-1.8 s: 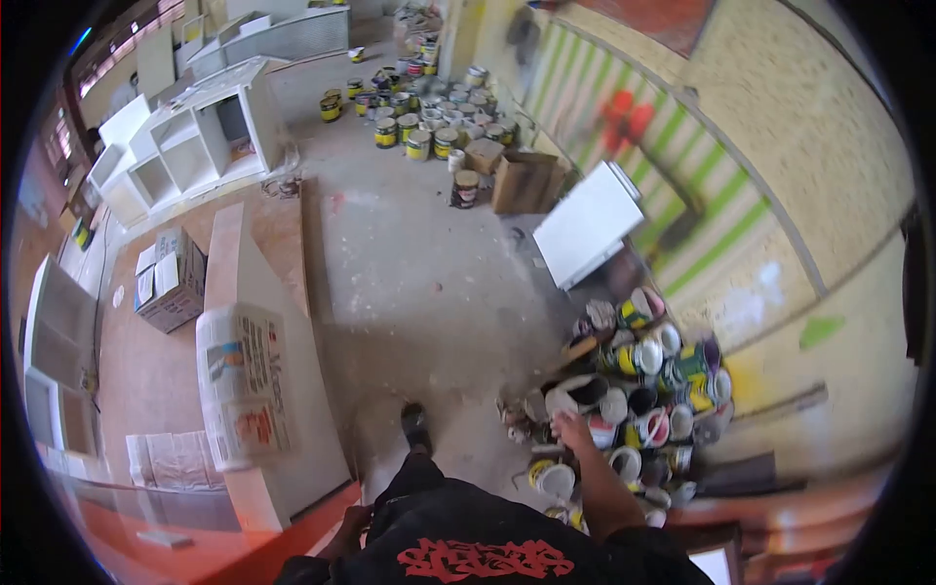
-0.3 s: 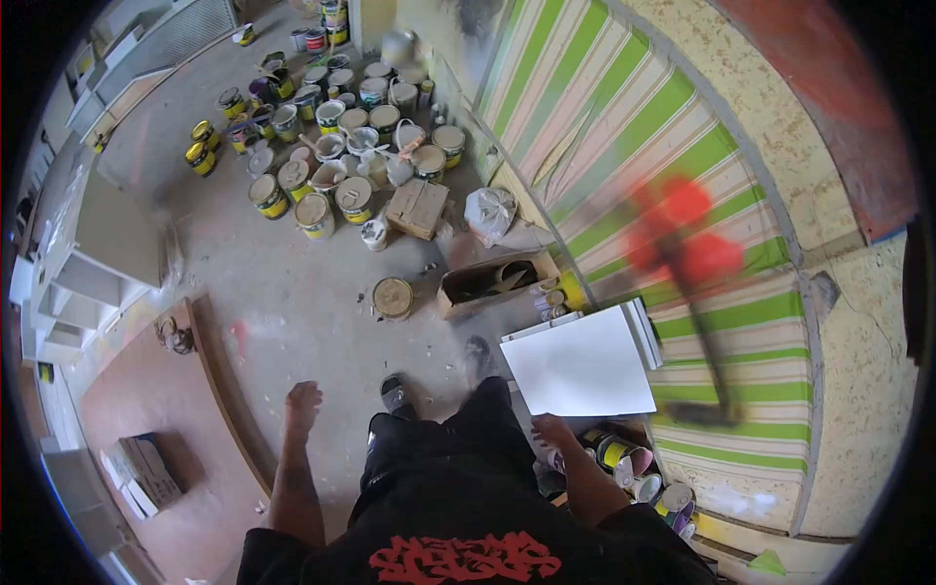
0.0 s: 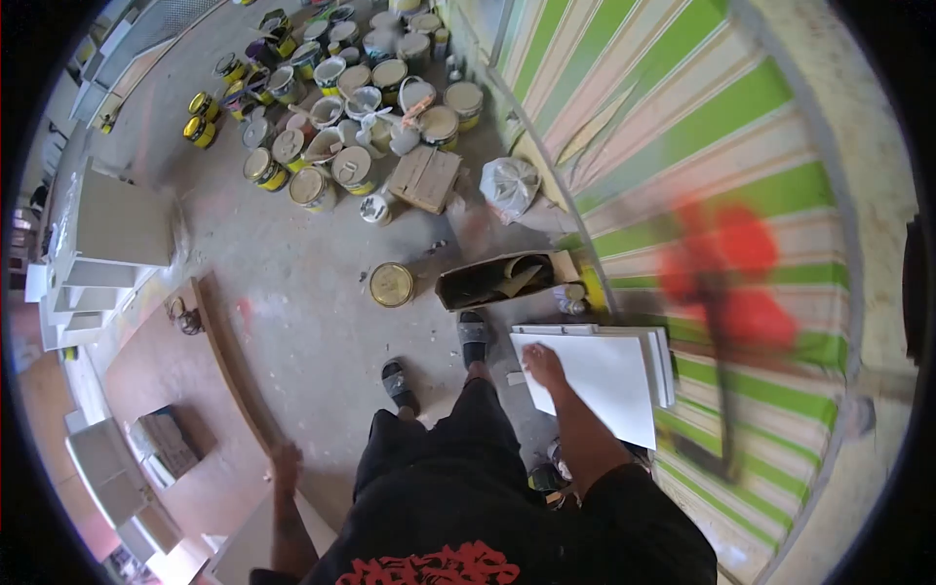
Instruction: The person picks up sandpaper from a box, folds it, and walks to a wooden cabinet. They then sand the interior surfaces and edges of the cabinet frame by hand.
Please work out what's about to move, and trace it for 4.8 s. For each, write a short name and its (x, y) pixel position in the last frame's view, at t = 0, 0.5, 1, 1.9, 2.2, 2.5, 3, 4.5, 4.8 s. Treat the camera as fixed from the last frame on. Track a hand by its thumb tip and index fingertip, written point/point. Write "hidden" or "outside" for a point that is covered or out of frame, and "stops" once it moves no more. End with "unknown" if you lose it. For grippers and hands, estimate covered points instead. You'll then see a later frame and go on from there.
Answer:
black sandpaper sheet with yellow backing: hidden (506, 280) (511, 277) (360, 458) (313, 576) outside outside outside outside
left hand: (293, 446)/(298, 450) (360, 490)/(363, 492) (366, 486)/(365, 488) (363, 554)/(324, 542) outside outside outside outside outside
right hand: (524, 349)/(524, 356) (521, 283)/(524, 272) (521, 278)/(519, 278) (371, 425)/(378, 403) (269, 564)/(273, 562) outside outside outside outside

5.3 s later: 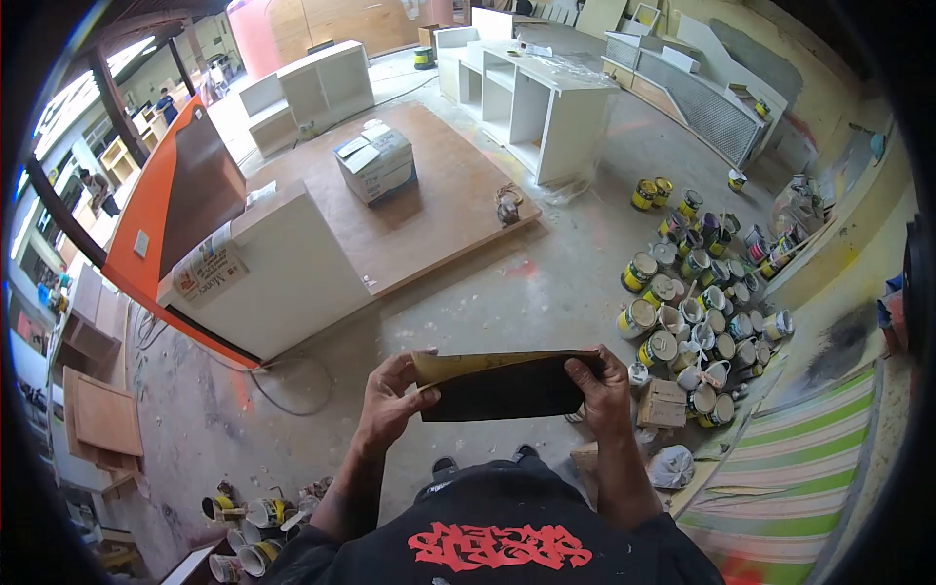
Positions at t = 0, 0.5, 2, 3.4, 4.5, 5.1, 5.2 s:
black sandpaper sheet with yellow backing: (500, 386) (503, 396) (521, 407) (541, 416) (507, 387) (520, 386) (524, 386)
left hand: (435, 380)/(438, 363) (427, 375)/(435, 377) (425, 386)/(437, 373) (499, 407)/(495, 382) (465, 362)/(464, 378) (472, 366)/(469, 380) (474, 366)/(471, 380)
right hand: (568, 364)/(570, 358) (583, 362)/(580, 371) (609, 369)/(610, 372) (588, 373)/(593, 376) (543, 383)/(533, 399) (572, 367)/(562, 375) (576, 365)/(566, 371)

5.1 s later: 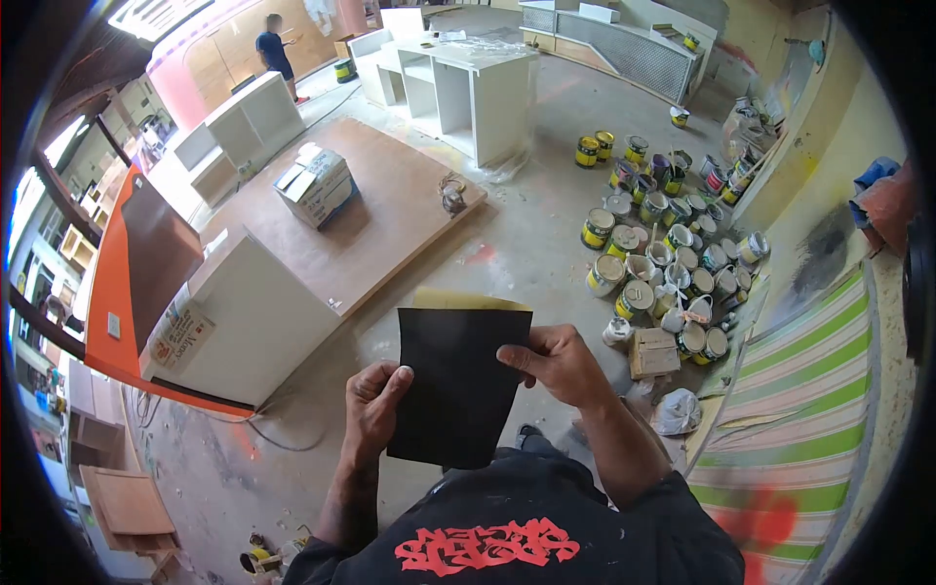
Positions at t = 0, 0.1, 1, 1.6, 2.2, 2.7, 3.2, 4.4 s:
black sandpaper sheet with yellow backing: (456, 380) (460, 380) (464, 384) (469, 370) (464, 363) (454, 351) (454, 329) (295, 381)
left hand: (407, 370)/(409, 384) (408, 370)/(411, 383) (411, 377)/(412, 388) (415, 364)/(417, 376) (407, 360)/(413, 370) (396, 356)/(405, 367) (393, 331)/(401, 338) (255, 420)/(265, 419)
right hand: (501, 351)/(497, 360) (505, 348)/(500, 355) (543, 320)/(545, 351) (515, 356)/(528, 384) (492, 402)/(489, 403) (490, 409)/(485, 412) (494, 411)/(489, 416) (384, 420)/(401, 430)

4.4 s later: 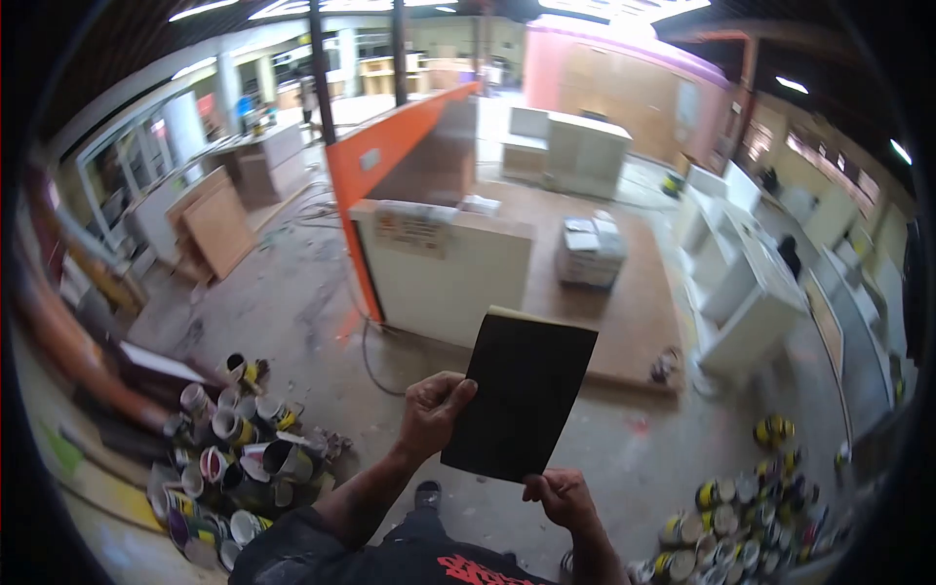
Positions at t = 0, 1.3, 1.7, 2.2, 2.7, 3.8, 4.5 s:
black sandpaper sheet with yellow backing: (521, 395) (225, 256) (217, 241) (231, 194) (231, 170) (237, 144) (212, 156)
left hand: (471, 383)/(475, 390) (233, 274)/(238, 283) (222, 254)/(226, 259) (224, 195)/(227, 199) (227, 169)/(228, 171) (236, 143)/(235, 145) (210, 155)/(208, 158)
right hand: (530, 476)/(526, 491) (242, 244)/(247, 249) (229, 227)/(230, 231) (240, 190)/(243, 191) (240, 168)/(242, 170) (256, 139)/(257, 141) (242, 139)/(246, 136)

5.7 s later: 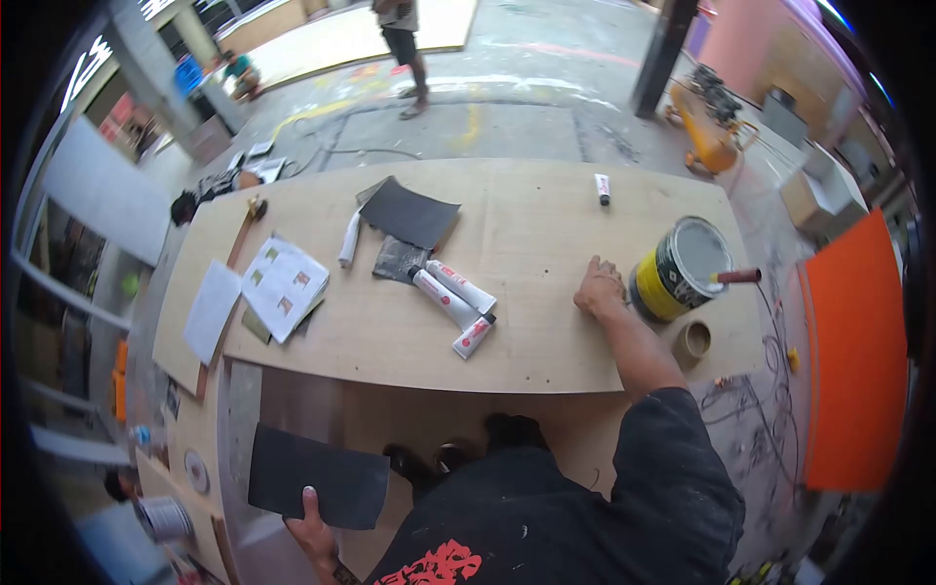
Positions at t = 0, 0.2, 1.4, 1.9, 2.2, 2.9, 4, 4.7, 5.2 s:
black sandpaper sheet with yellow backing: (317, 478) (279, 438) (478, 537) (439, 506) (497, 497) (601, 451) (618, 461) (529, 446) (622, 460)
flat metal putty scraper: (620, 290) (617, 301) outside outside outside outside (689, 465) (648, 465) (661, 478)
left hand: (306, 490)/(300, 478) (268, 447)/(265, 434) (473, 544)/(474, 525) (435, 510)/(434, 491) (495, 503)/(487, 486) (602, 453)/(593, 449) (622, 475)/(594, 472) (526, 460)/(508, 459) (627, 465)/(609, 460)
right hand: (585, 291)/(601, 258) (582, 291)/(588, 277) outside outside outside outside (702, 458)/(699, 455) (659, 455)/(655, 455) (680, 474)/(675, 470)

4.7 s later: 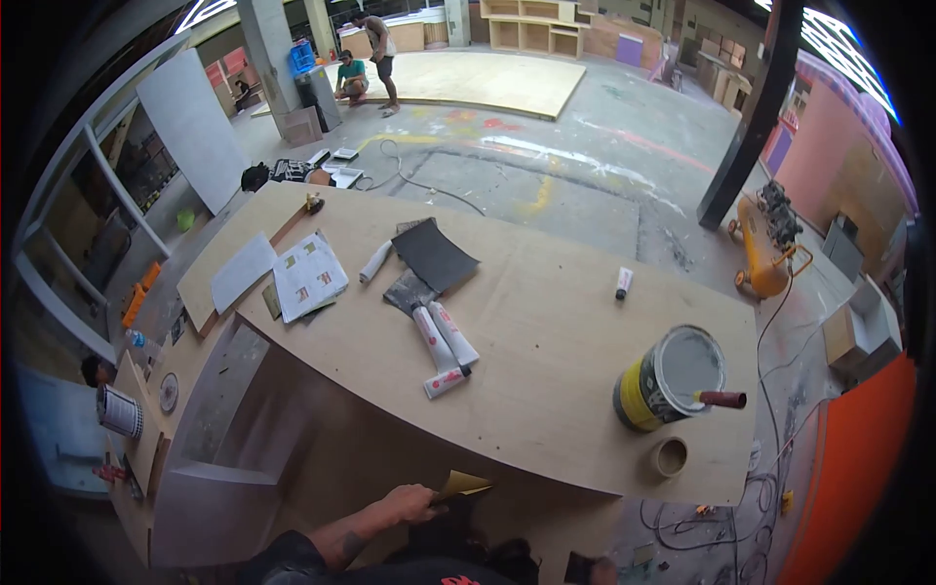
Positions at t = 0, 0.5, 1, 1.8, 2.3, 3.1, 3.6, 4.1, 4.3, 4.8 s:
black sandpaper sheet with yellow backing: (458, 500) (545, 551) (575, 543) (547, 517) (560, 508) (555, 534) (593, 548) (584, 548) (589, 553) (587, 555)
flat metal putty scraper: (581, 569) outside outside (589, 520) (613, 539) (587, 557) (609, 566) (609, 569) (607, 573) (603, 580)
left hand: (447, 511)/(433, 503) (547, 557)/(531, 546) (580, 547)/(565, 532) (551, 514)/(546, 506) (552, 503)/(556, 499) (547, 544)/(548, 530) (565, 546)/(570, 535) (579, 565)/(584, 557) (577, 566)/(582, 558) (573, 569)/(575, 557)
right hand: (594, 562)/(592, 562) outside/(611, 584) outside (598, 517)/(599, 515) (611, 546)/(615, 538) (595, 554)/(593, 550) (618, 560)/(612, 558) (629, 561)/(619, 558) stops

